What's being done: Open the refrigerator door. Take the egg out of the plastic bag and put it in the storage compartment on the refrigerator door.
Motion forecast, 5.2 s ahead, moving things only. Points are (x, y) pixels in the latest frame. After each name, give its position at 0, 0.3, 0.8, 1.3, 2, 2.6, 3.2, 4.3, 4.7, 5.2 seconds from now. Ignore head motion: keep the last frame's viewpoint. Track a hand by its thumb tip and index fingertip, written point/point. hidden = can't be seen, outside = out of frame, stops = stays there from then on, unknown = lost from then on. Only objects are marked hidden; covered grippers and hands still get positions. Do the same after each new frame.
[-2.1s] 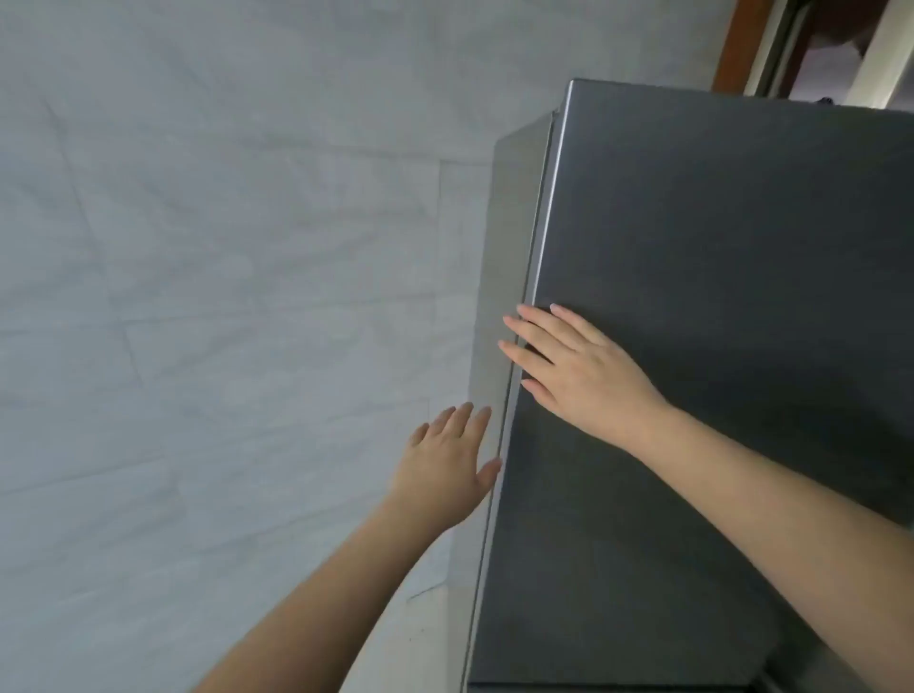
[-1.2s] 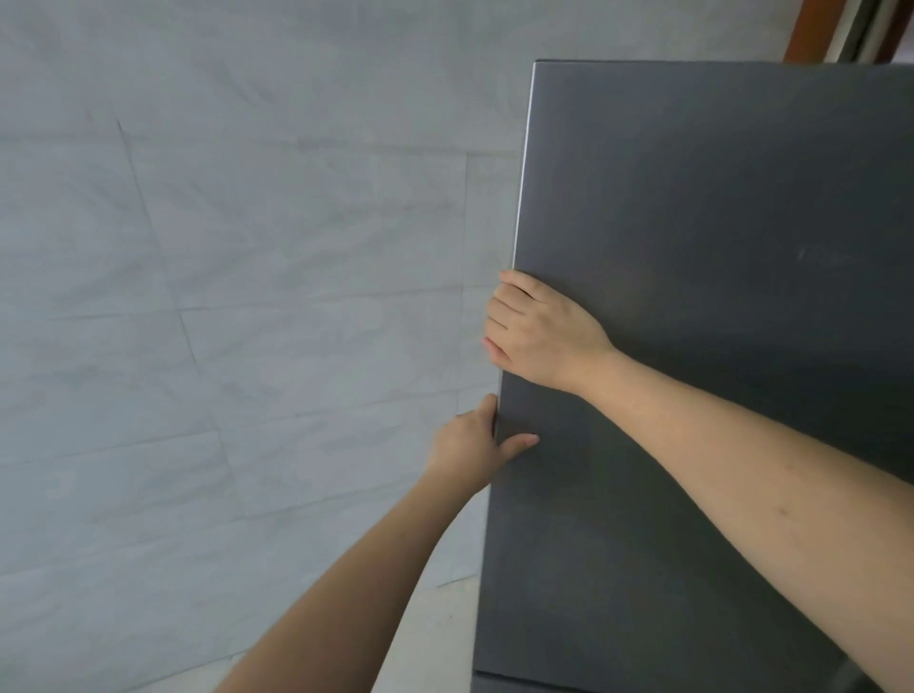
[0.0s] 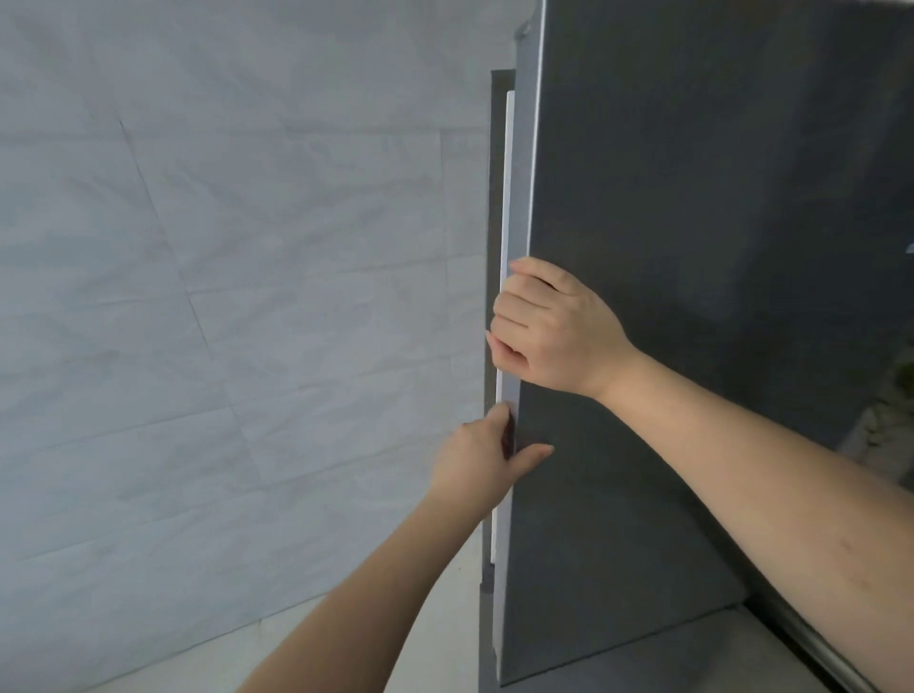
grey refrigerator door: (700, 329) (738, 401) (772, 487) outside outside outside outside outside outside outside
left hand: (547, 441)/(507, 436) (595, 508)/(553, 493) (607, 604)/(598, 530) (726, 684)/(767, 596) outside outside outside outside outside outside
right hand: (500, 316)/(513, 320) (542, 394)/(559, 388) (711, 559)/(708, 541) outside outside outside outside outside outside outside

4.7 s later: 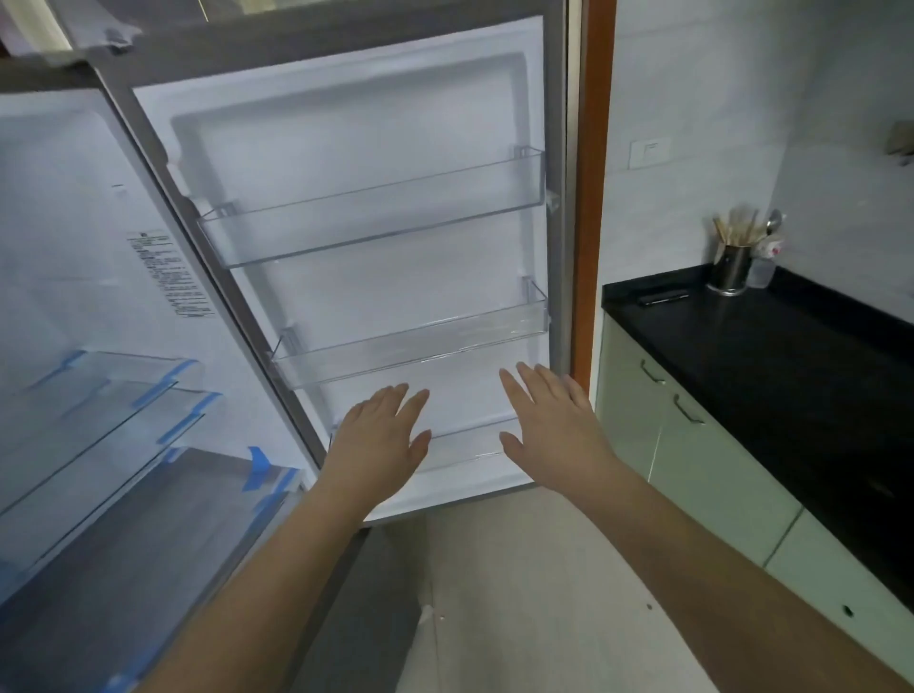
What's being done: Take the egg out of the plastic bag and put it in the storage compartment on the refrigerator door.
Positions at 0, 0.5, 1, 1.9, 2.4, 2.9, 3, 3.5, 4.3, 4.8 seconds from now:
left hand: (427, 427)/(423, 383) (405, 470)/(400, 414) (493, 646)/(508, 530) unknown
right hand: (494, 424)/(502, 364) (481, 471)/(506, 405) outside/(614, 585) unknown

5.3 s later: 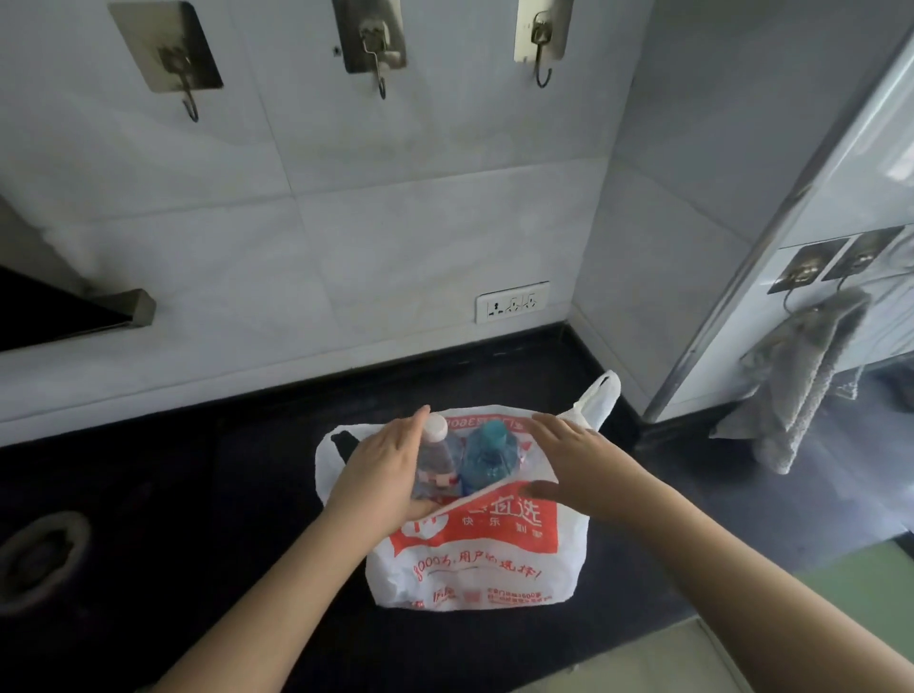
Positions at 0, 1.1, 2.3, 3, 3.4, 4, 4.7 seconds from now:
white plastic bag with red print: (474, 522) (474, 540) (475, 553) (485, 539) (485, 550) (491, 565) (494, 567)
left hand: (450, 504)/(427, 399) (463, 556)/(464, 510) (444, 582)/(445, 581) (426, 510)/(417, 474) (420, 531)/(414, 516) (430, 592)/(423, 599) (429, 630)/(438, 598)
right hand: (513, 489)/(515, 412) (563, 565)/(564, 549) (540, 584)/(548, 584) (571, 506)/(566, 499) (576, 534)/(569, 526) (548, 564)/(555, 588) (624, 533)/(627, 568)

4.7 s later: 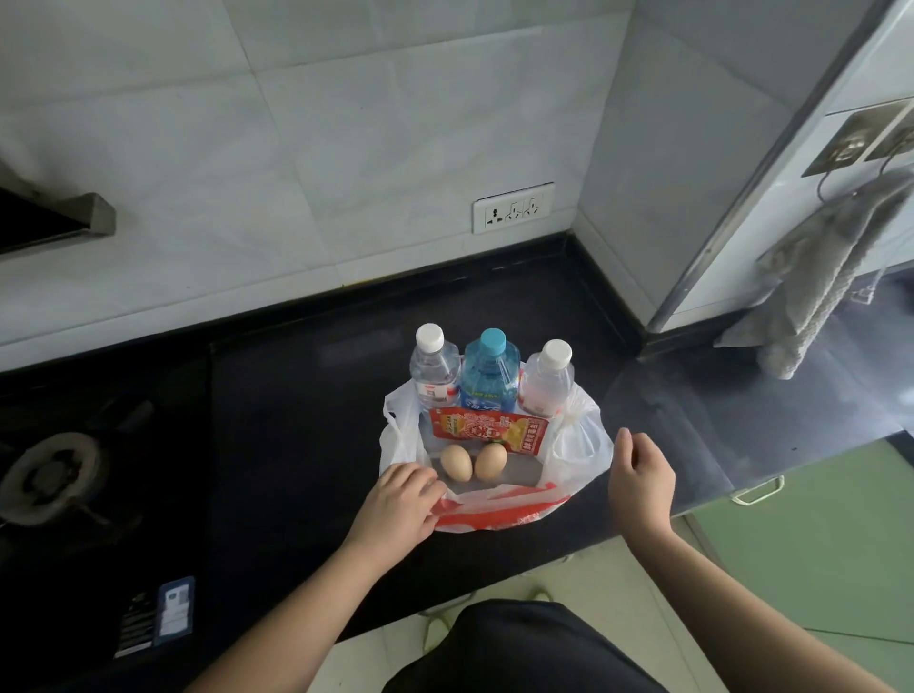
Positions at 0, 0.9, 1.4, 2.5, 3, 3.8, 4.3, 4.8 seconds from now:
brown egg: (456, 462) (456, 462) (456, 462) (450, 461) (451, 462) (409, 462) (379, 476) (262, 493)
brown egg: (490, 460) (490, 460) (490, 460) (490, 460) (483, 474) (482, 471) (478, 464) (428, 484)
left hand: (433, 527)/(440, 500) (438, 529)/(425, 473) (448, 512)/(436, 467) (455, 479)/(457, 444) (455, 482)/(470, 441) (445, 474)/(435, 447) (425, 466)/(422, 454) (357, 464)/(375, 443)
right hand: (623, 435)/(625, 468) (565, 474)/(580, 434) (568, 471)/(568, 460) (533, 440)/(526, 425) (500, 488)/(486, 468) (487, 497)/(470, 462) (472, 465)/(482, 440) (458, 469)/(449, 452)

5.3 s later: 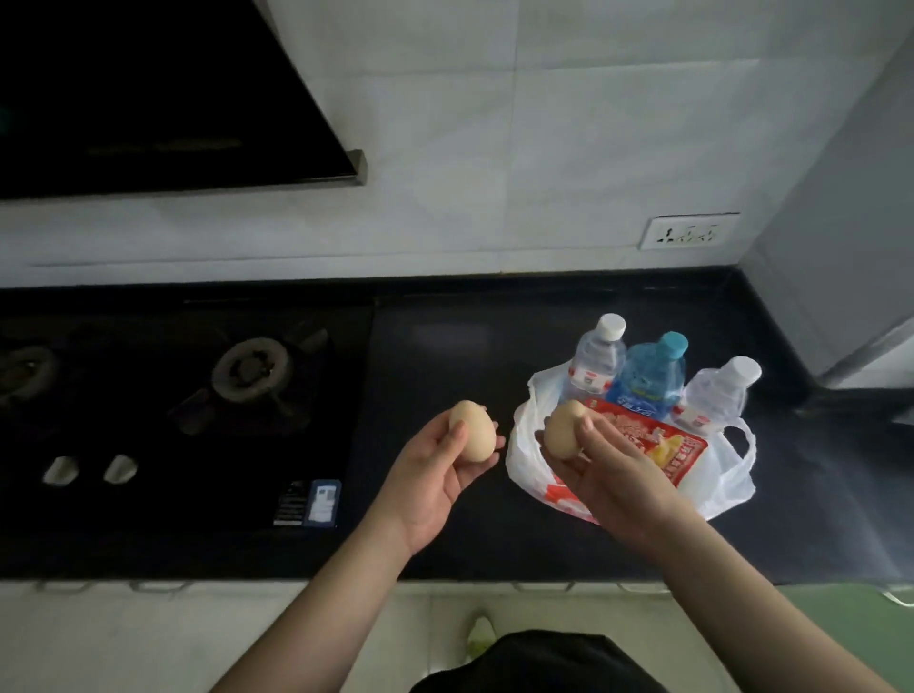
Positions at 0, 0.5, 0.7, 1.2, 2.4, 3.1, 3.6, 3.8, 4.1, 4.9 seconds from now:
brown egg: (473, 432) (425, 622) outside hidden hidden hidden hidden hidden hidden hidden
brown egg: (567, 430) (534, 542) (443, 677) outside hidden hidden hidden hidden hidden hidden
left hand: (473, 414)/(485, 410) (413, 618)/(420, 577) outside unknown
right hand: (579, 420)/(557, 407) (552, 535)/(514, 522) outside/(413, 638) outside unknown

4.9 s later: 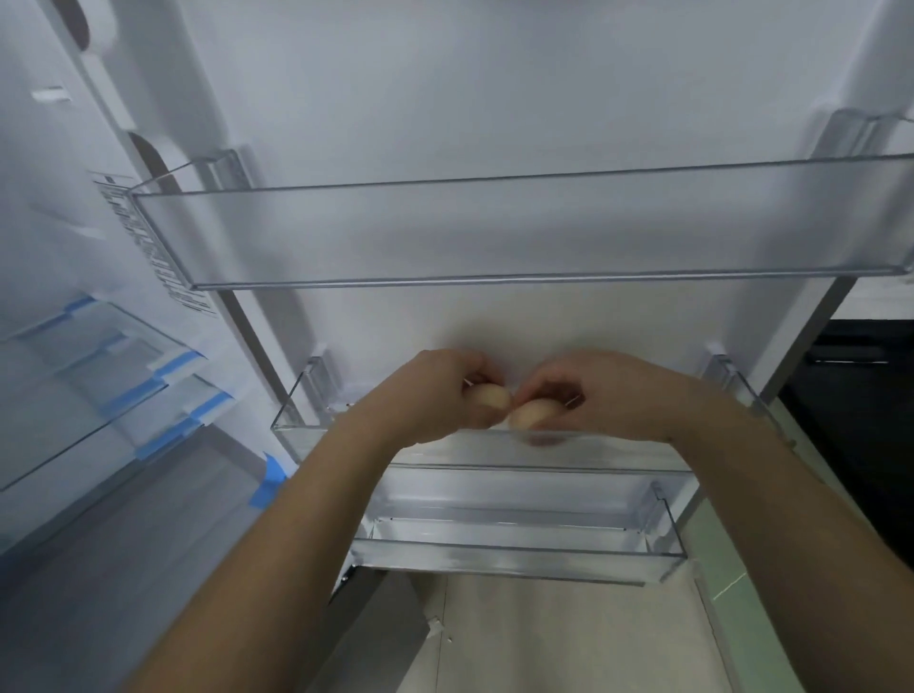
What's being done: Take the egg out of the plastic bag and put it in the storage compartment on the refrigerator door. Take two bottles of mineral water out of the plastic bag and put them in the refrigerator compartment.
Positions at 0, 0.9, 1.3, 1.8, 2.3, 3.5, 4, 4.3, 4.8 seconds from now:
left hand: (501, 410)/(506, 386) (498, 350)/(496, 342) (498, 371)/(487, 374) (569, 495)/(561, 426) outside unknown
right hand: (521, 432)/(508, 408) (535, 366)/(528, 365) (560, 359)/(563, 338) (605, 512)/(642, 438) outside unknown

